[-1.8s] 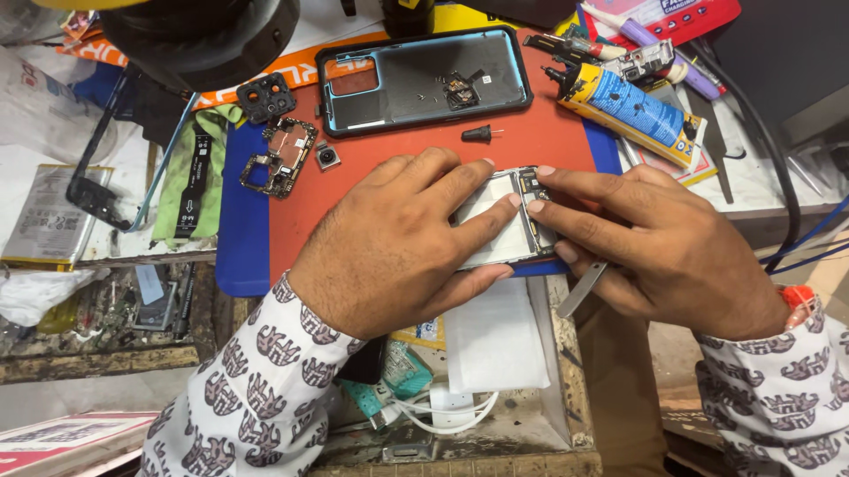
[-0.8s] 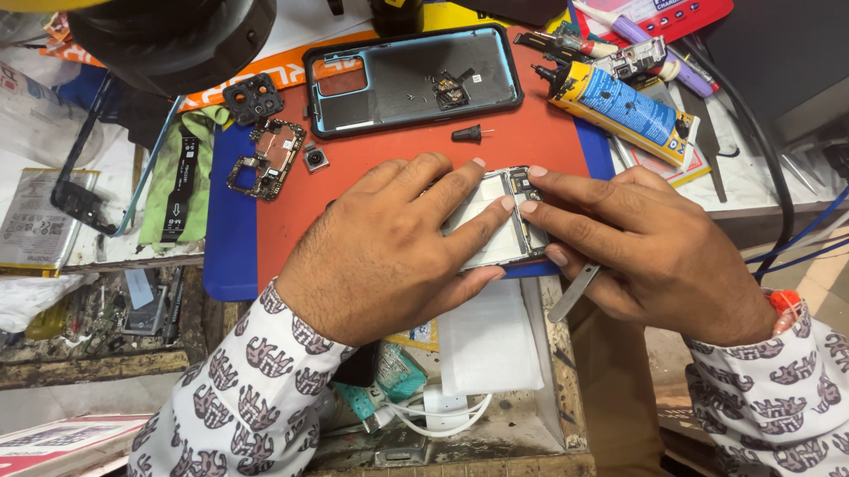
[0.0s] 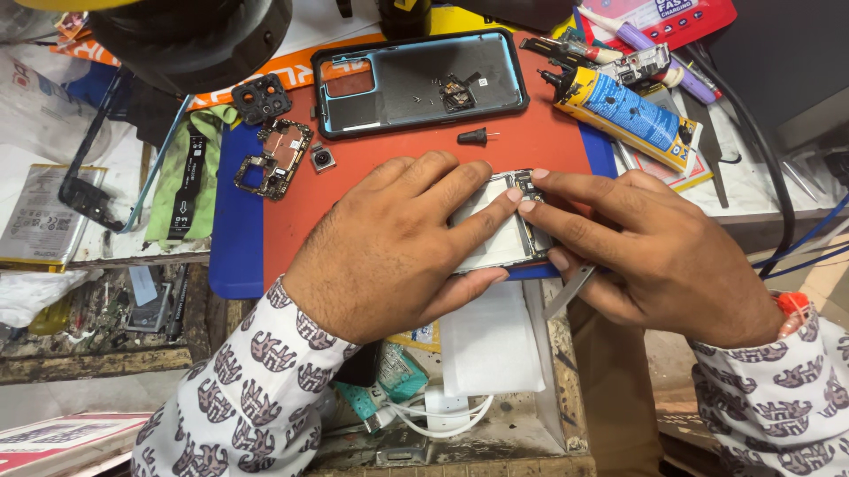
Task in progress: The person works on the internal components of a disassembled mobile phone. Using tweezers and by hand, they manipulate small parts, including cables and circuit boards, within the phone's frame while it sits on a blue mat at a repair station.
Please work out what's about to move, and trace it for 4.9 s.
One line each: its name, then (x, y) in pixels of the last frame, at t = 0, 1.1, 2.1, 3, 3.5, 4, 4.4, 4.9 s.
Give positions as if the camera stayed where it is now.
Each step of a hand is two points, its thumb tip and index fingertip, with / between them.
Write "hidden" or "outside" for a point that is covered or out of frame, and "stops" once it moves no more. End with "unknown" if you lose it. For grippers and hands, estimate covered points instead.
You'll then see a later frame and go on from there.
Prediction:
metal tweezers: (577, 284) (582, 289) (589, 287) (619, 266) (598, 285) (596, 287) (601, 281) (607, 278)
left hand: (497, 278)/(508, 195) (497, 279)/(505, 195) (497, 276)/(492, 191) (497, 284)/(491, 201) (492, 282)/(480, 203) (489, 283)/(491, 207) (482, 283)/(502, 216) (479, 283)/(505, 218)
right hand: (559, 257)/(524, 207) (553, 267)/(529, 218) (551, 273)/(524, 214) (559, 236)/(533, 202) (591, 250)/(516, 208) (595, 242)/(522, 202) (592, 242)/(521, 200) (599, 248)/(523, 204)

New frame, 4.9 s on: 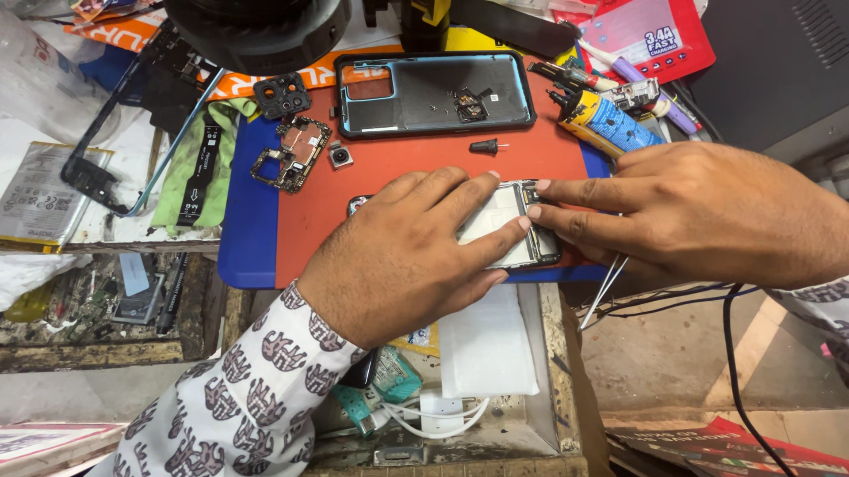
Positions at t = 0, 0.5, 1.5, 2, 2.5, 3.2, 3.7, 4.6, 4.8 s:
metal tweezers: (609, 284) (611, 280) (610, 282) (605, 280) (599, 280) (607, 288) (601, 291) (594, 299) (594, 298)
right hand: (602, 255)/(533, 210) (622, 263)/(531, 207) (621, 258)/(534, 209) (584, 259)/(540, 217) (619, 261)/(533, 212) (581, 256)/(547, 209) (582, 261)/(544, 209) stops

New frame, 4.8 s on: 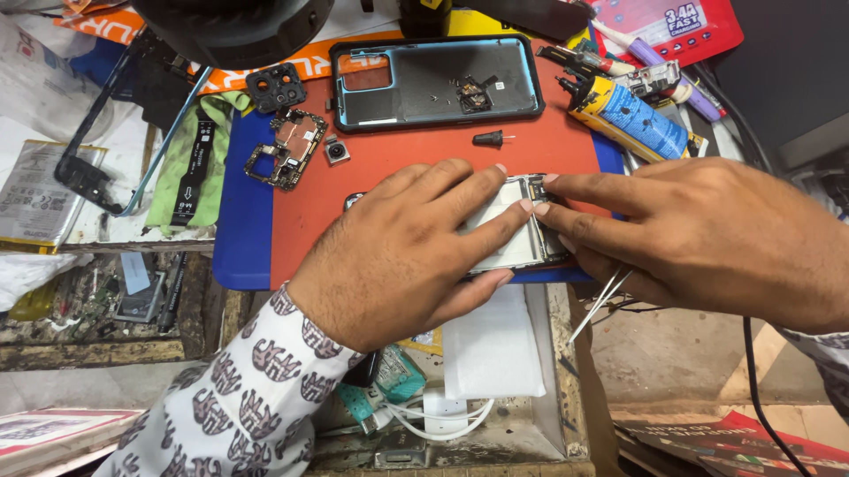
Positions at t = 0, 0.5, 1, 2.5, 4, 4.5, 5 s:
metal tweezers: (604, 298) (595, 301) (603, 280) (563, 145) (567, 135) (553, 144) (554, 147)
left hand: (503, 280)/(524, 204) (503, 272)/(507, 205) (503, 276)/(507, 211) (502, 280)/(505, 213) (501, 281)/(508, 214) stops
right hand: (585, 262)/(546, 208) (618, 269)/(532, 201) (575, 246)/(546, 196) (529, 183)/(514, 168) (535, 183)/(522, 180) (530, 181)/(531, 178) (532, 184)/(535, 182)

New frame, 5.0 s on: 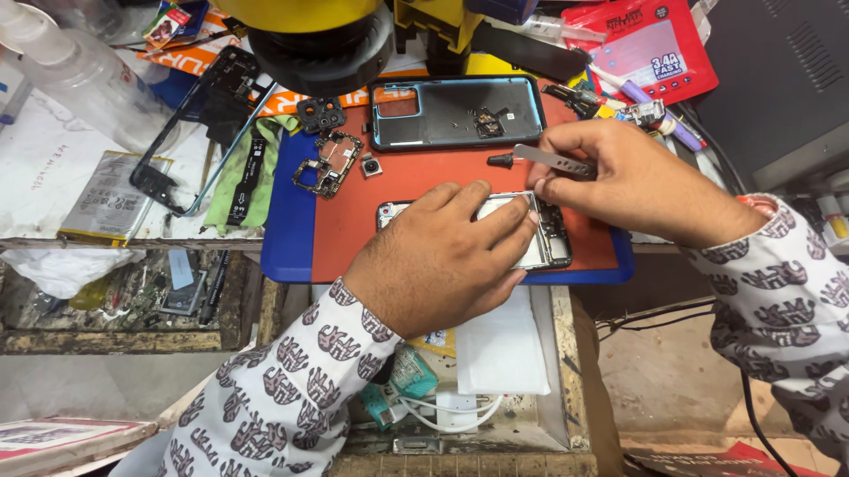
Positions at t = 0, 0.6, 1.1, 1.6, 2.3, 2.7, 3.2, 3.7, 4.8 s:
metal tweezers: (560, 163) (569, 165) (566, 166) (561, 160) (544, 158) (559, 153) (585, 148) (709, 159) (679, 163)
left hand: (518, 276)/(524, 218) (518, 276)/(523, 215) (516, 276)/(522, 215) (516, 275)/(522, 216) (518, 275)/(525, 219) (524, 283)/(531, 222) (520, 275)/(491, 211) (487, 222)/(482, 200) (510, 281)/(501, 163)
right hand: (541, 193)/(543, 192) (547, 197)/(540, 190) (544, 199)/(549, 197) (544, 195)/(531, 188) (540, 194)/(530, 191) (544, 188)/(540, 184) (547, 160)/(533, 164) (673, 126)/(620, 161) (587, 192)/(575, 179)

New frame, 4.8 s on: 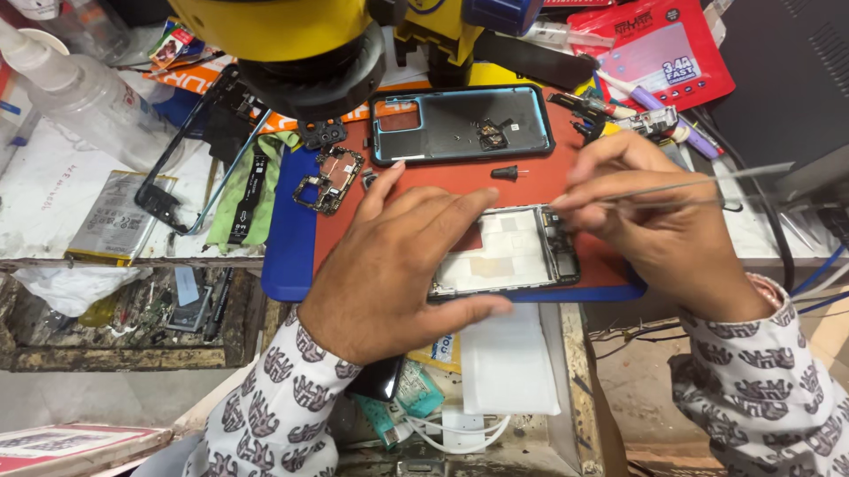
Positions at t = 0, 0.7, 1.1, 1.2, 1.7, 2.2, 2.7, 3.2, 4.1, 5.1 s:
metal tweezers: (677, 186) (634, 213) (638, 195) (637, 196) (610, 181) (599, 170) (555, 164) (493, 183) hidden hidden
left hand: (501, 310)/(489, 191) (489, 305)/(482, 180) (490, 305)/(482, 182) (490, 303)/(483, 180) (493, 303)/(485, 180) (496, 305)/(486, 182) (497, 311)/(490, 186) (424, 328)/(398, 212) outside (431, 232)/(432, 208)
right hand: (582, 214)/(570, 201) (557, 217)/(552, 204) (556, 208)/(548, 197) (556, 210)/(548, 197) (546, 206)/(543, 193) (536, 203)/(531, 192) (510, 208)/(502, 193) (492, 222)/(483, 199) (400, 169)/(397, 145) (466, 159)/(461, 151)

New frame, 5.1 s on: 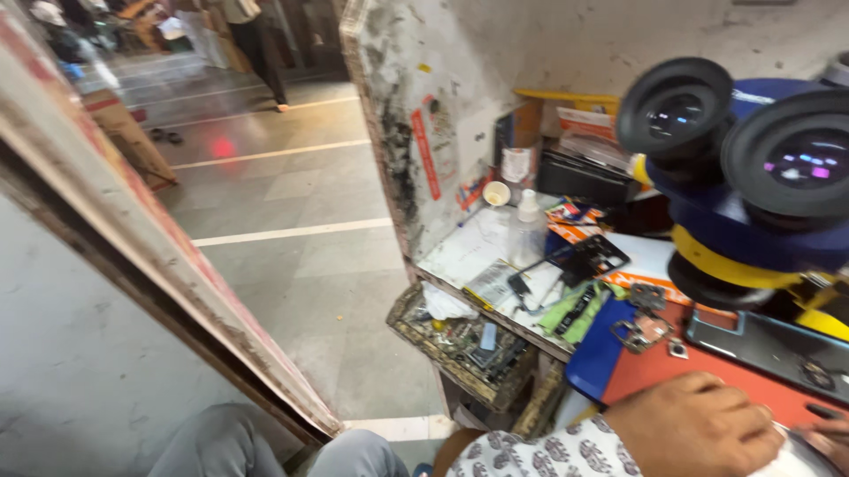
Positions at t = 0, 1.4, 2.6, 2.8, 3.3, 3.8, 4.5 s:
left hand: (743, 460)/(753, 440) outside/(812, 468) outside/(809, 467) outside/(810, 468) outside/(811, 468) outside/(815, 470) outside/(813, 472)
right hand: (784, 416)/(779, 405) outside outside outside outside outside outside

